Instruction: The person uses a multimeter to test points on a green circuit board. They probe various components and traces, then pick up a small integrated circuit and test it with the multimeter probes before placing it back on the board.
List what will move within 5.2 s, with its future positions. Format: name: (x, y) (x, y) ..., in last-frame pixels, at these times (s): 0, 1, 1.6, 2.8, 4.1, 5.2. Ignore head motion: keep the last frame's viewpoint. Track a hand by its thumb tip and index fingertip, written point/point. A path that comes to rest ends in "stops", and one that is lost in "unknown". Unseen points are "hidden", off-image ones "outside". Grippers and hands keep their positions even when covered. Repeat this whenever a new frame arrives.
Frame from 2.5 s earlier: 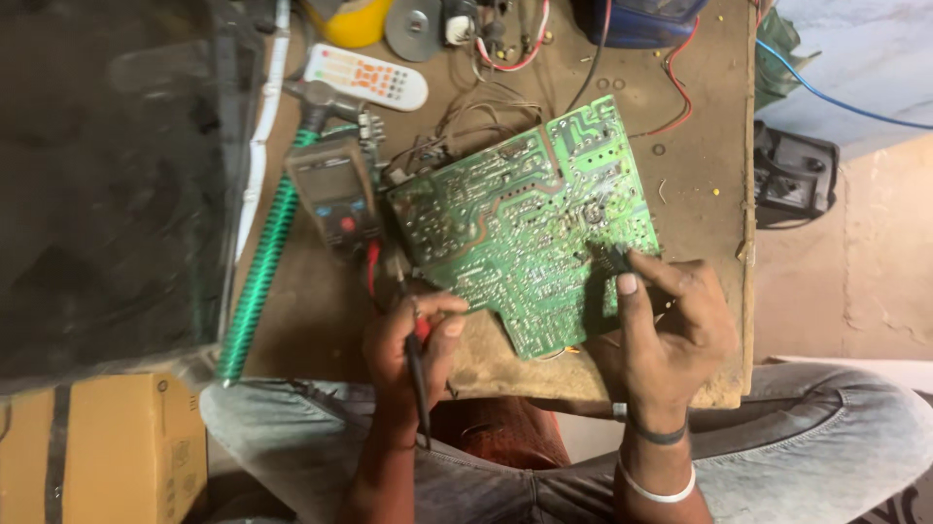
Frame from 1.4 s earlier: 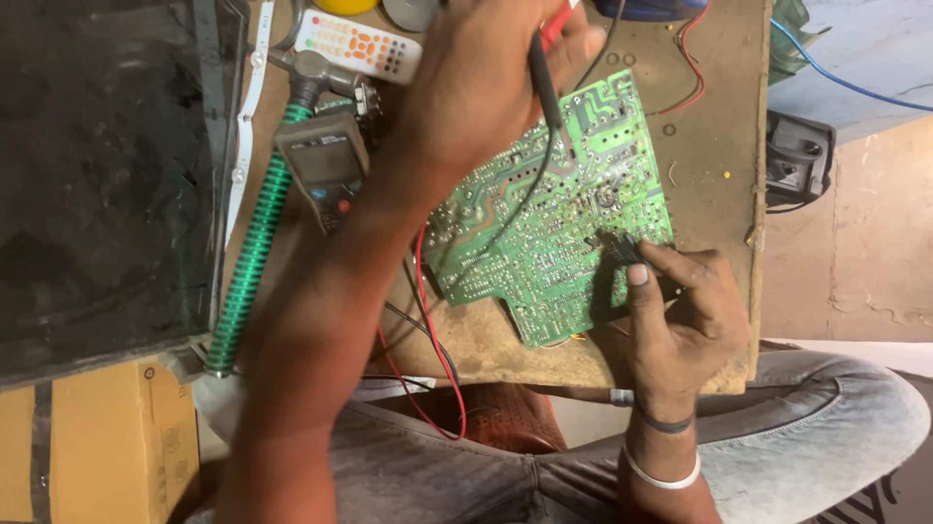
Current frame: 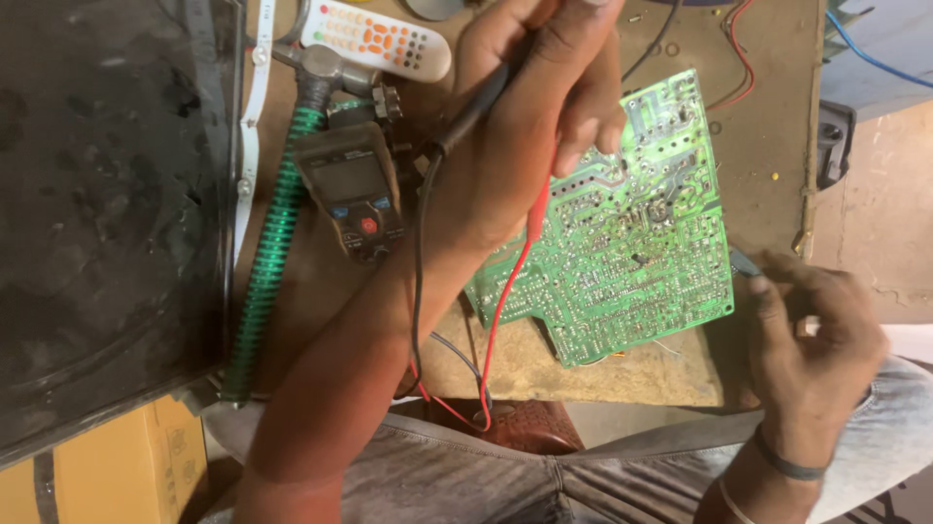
red multimeter probe: (542, 192) hidden (758, 143) (792, 268) (754, 186) (713, 210)
black multimeter probe: (481, 102) (591, 153) (596, 187) (623, 222) (523, 83) (541, 40)
small black integrated circuit: (744, 263) hidden hidden hidden hidden (658, 121)
left hand: (599, 5)/(639, 58) (654, 109)/(699, 152) (664, 103)/(715, 118) (723, 210)/(702, 245) (595, 27)/outside (616, 53)/(599, 66)
right hand: (758, 278)/(777, 260) (690, 233)/(703, 192) (782, 219)/(757, 207) (772, 265)/(746, 228) (687, 151)/(713, 138) (649, 166)/(682, 158)

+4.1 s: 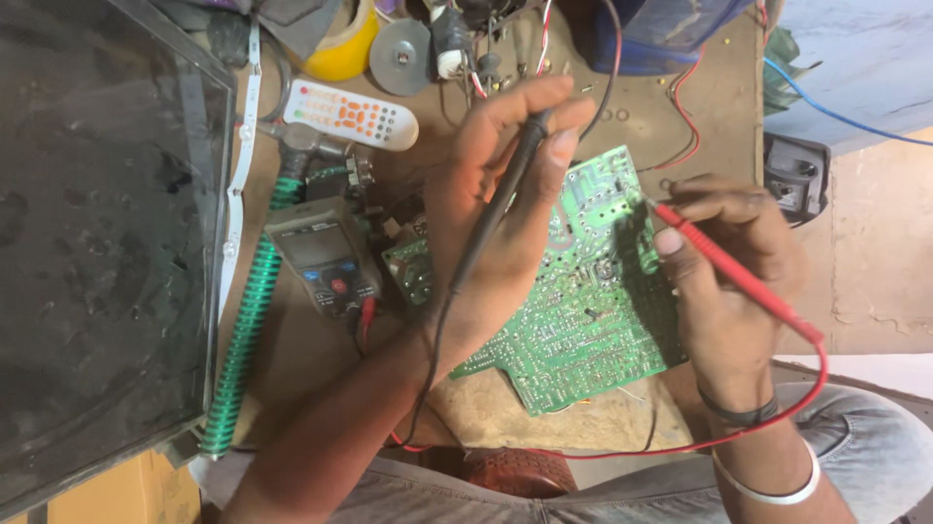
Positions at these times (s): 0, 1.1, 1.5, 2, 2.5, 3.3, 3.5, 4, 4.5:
red multimeter probe: (729, 268) (692, 288) (694, 290) (682, 289) (671, 293) (667, 295) (670, 298) (662, 310) (747, 289)
black multimeter probe: (510, 182) (529, 135) (537, 135) (527, 135) (529, 136) (531, 137) (532, 136) (529, 138) (522, 137)
small black integrated circuit: hidden (639, 204) (640, 205) (624, 213) (613, 215) (610, 220) (604, 223) (590, 227) hidden
left hand: (572, 144)/(560, 99) (595, 152)/(583, 157) (601, 154)/(586, 156) (593, 152)/(583, 154) (593, 156)/(578, 154) (594, 156)/(582, 155) stops
right hand: (666, 232)/(690, 221) (632, 244)/(662, 238) (634, 244)/(664, 239) (622, 242)/(657, 235) (606, 250)/(639, 239) (605, 249)/(635, 240) (608, 250)/(626, 232) (607, 252)/(612, 227) (692, 233)/(704, 213)

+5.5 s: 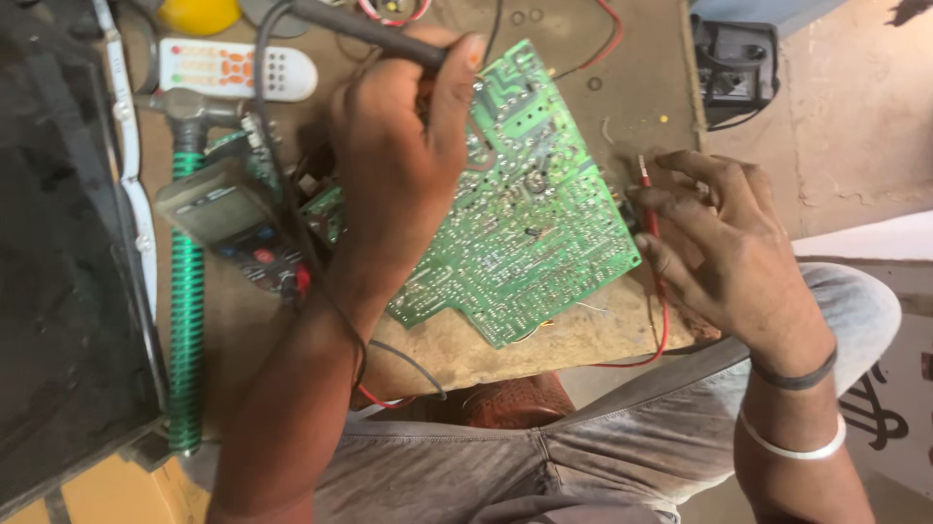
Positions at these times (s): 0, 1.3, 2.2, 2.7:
red multimeter probe: (652, 226) (650, 253) stops
black multimeter probe: (382, 33) (406, 40) (419, 42) (419, 44)
small black integrated circuit: hidden hidden (504, 342) (578, 234)
left hand: (476, 42)/(465, 53) (476, 46)/(470, 57) (482, 68)/(475, 70) (483, 60)/(473, 65)
right hand: (649, 238)/(644, 195) (663, 230)/(647, 211) (505, 361)/(509, 315) (573, 253)/(597, 214)

